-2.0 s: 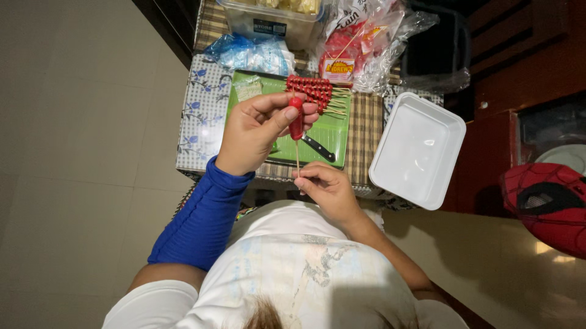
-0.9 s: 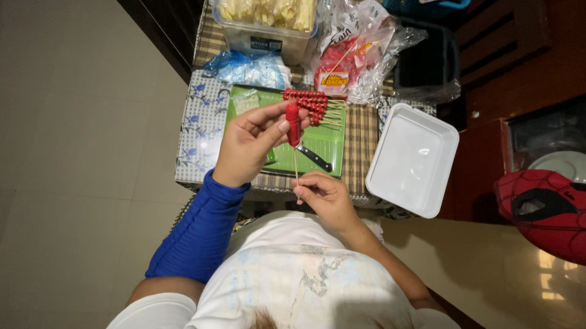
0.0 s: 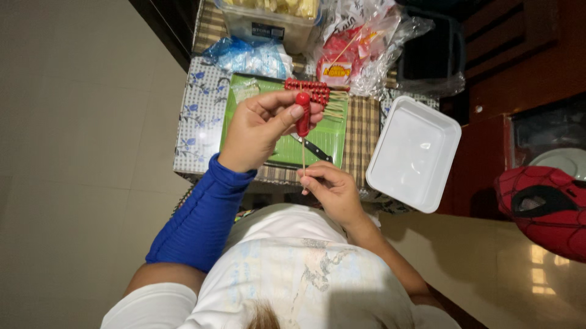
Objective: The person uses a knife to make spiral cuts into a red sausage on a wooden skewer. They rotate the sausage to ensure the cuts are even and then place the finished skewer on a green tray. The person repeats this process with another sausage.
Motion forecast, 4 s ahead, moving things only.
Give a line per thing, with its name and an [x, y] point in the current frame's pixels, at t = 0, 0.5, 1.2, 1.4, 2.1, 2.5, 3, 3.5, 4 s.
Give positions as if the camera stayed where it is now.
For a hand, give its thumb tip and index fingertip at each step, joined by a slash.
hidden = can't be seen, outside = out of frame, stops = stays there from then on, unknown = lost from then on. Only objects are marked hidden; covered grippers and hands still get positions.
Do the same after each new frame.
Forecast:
spiral-cut red sausage on a skewer: [303, 116] [303, 114] [308, 112] [310, 112] [310, 108] stops
left hand: [295, 109]/[307, 96] [297, 114]/[307, 101] [295, 102]/[309, 89] [298, 104]/[310, 92] [302, 115]/[310, 95] [306, 121]/[315, 100] [301, 110]/[313, 100] stops

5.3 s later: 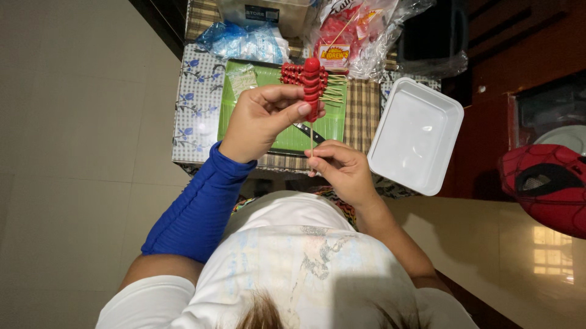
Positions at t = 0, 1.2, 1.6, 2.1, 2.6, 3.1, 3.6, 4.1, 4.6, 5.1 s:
spiral-cut red sausage on a skewer: [311, 90] [322, 86] [321, 86] [324, 83] [322, 82] [320, 80] [319, 80] [322, 80] [321, 77] [310, 83]
left hand: [304, 109]/[308, 94] [316, 129]/[321, 111] [311, 110]/[317, 94] [314, 117]/[321, 103] [314, 123]/[321, 109] [313, 125]/[318, 103] [312, 126]/[314, 115] [315, 128]/[321, 115] [313, 131]/[320, 114] [298, 85]/[310, 69]
right hand: [313, 162]/[311, 155] [317, 156]/[314, 152] [318, 156]/[315, 151] [317, 154]/[315, 148] [316, 155]/[314, 148] [315, 153]/[313, 147] [318, 152]/[314, 143] [319, 151]/[316, 141] [319, 148]/[317, 141] [313, 150]/[310, 142]

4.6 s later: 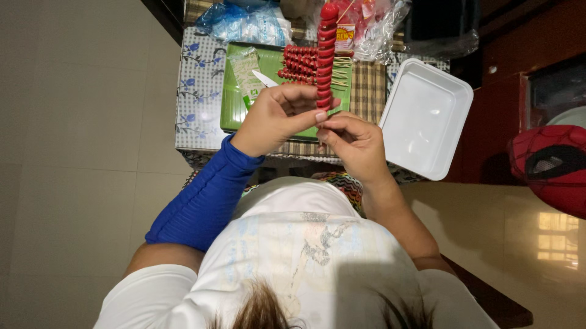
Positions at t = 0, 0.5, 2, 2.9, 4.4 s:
spiral-cut red sausage on a skewer: [326, 58] [315, 65] [318, 68] [319, 59] [314, 53]
left hand: [318, 116]/[325, 98] [302, 67]/[314, 50] [307, 84]/[316, 70] [307, 86]/[316, 74] [312, 111]/[311, 81]
right hand: [324, 134]/[322, 126] [317, 137]/[315, 128] [319, 137]/[317, 130] [320, 131]/[318, 125] [320, 121]/[316, 115]

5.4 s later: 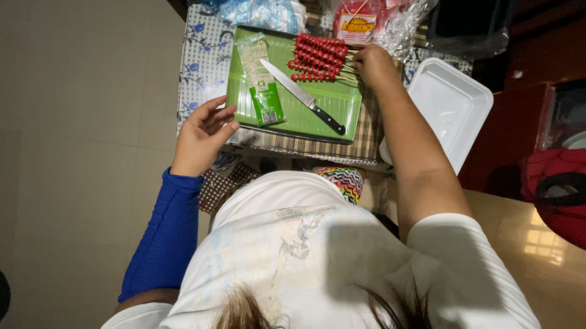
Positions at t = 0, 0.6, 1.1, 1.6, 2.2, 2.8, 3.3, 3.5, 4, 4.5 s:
spiral-cut red sausage on a skewer: [320, 49] [328, 64] stops
bare wooden skewer: [360, 9] [360, 9] [360, 9] [360, 9] outside outside outside outside [373, 101] [345, 97]
left hand: [235, 127]/[226, 99] [240, 121]/[234, 96] [256, 123]/[256, 103] [300, 97]/[299, 75] [356, 29]/[359, 22] [350, 12]/[349, 12] outside [346, 27]/[351, 11] [340, 121]/[357, 106] [303, 130]/[315, 117]
right hand: [355, 66]/[355, 59] [356, 69]/[355, 59] [342, 117]/[344, 110] [345, 150]/[349, 142] [358, 170]/[358, 162] [365, 165]/[365, 157] [368, 166]/[368, 157] [367, 161]/[367, 151] [432, 87]/[439, 65] [371, 95]/[379, 78]

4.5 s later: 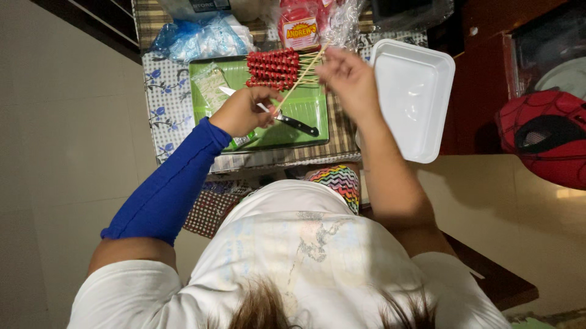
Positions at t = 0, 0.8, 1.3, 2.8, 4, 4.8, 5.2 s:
bare wooden skewer: [300, 78] outside [314, 12] stops
small sausage packet with yellow label: [300, 30] [300, 30] [312, 37] [284, 109] [268, 121] [292, 111] [291, 112]
black-handled kitchen knife: [276, 115] [276, 115] [276, 115] [296, 128] [306, 121] [346, 106] [344, 110]
left hand: [274, 116]/[282, 103] [293, 12]/[290, 9] [288, 26]/[283, 26] [269, 100]/[275, 95] [266, 119]/[268, 116] [279, 109]/[284, 110] [284, 111]/[280, 104]
right hand: [321, 71]/[324, 57] [320, 134]/[321, 125] [317, 139]/[318, 131] [305, 141]/[309, 124] [323, 131]/[322, 126] [364, 122]/[365, 122] [370, 132]/[371, 130]

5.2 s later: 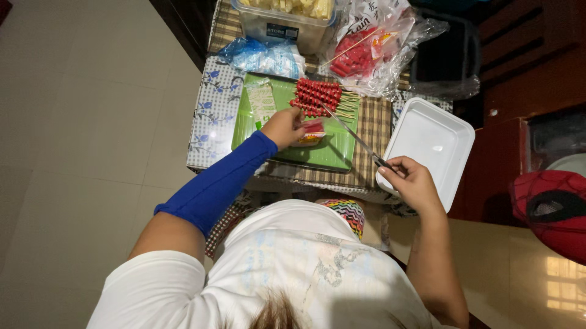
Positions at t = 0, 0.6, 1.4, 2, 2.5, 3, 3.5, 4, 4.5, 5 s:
small sausage packet with yellow label: [310, 133] [308, 132] [305, 135] [307, 134] [306, 134] [308, 101] [306, 88] [305, 81] [300, 77] [316, 76]
black-handled kitchen knife: [361, 143] [362, 154] [352, 158] [349, 157] [347, 155] [356, 139] [343, 127] [339, 122] [328, 120] [326, 110]
left hand: [303, 130]/[300, 122] [308, 120]/[303, 122] [301, 120]/[297, 121] [303, 123]/[300, 122] [302, 125]/[299, 122] [302, 102]/[301, 98] [298, 79]/[302, 74] [299, 77]/[302, 69] [294, 76]/[296, 69] [310, 103]/[317, 96]
right hand: [382, 170]/[383, 168] [383, 184]/[391, 177] [371, 187]/[380, 180] [366, 184]/[375, 178] [367, 184]/[375, 177] [374, 173]/[377, 161] [359, 162]/[365, 149] [350, 157]/[358, 145] [340, 156]/[347, 143] [332, 147]/[341, 134]

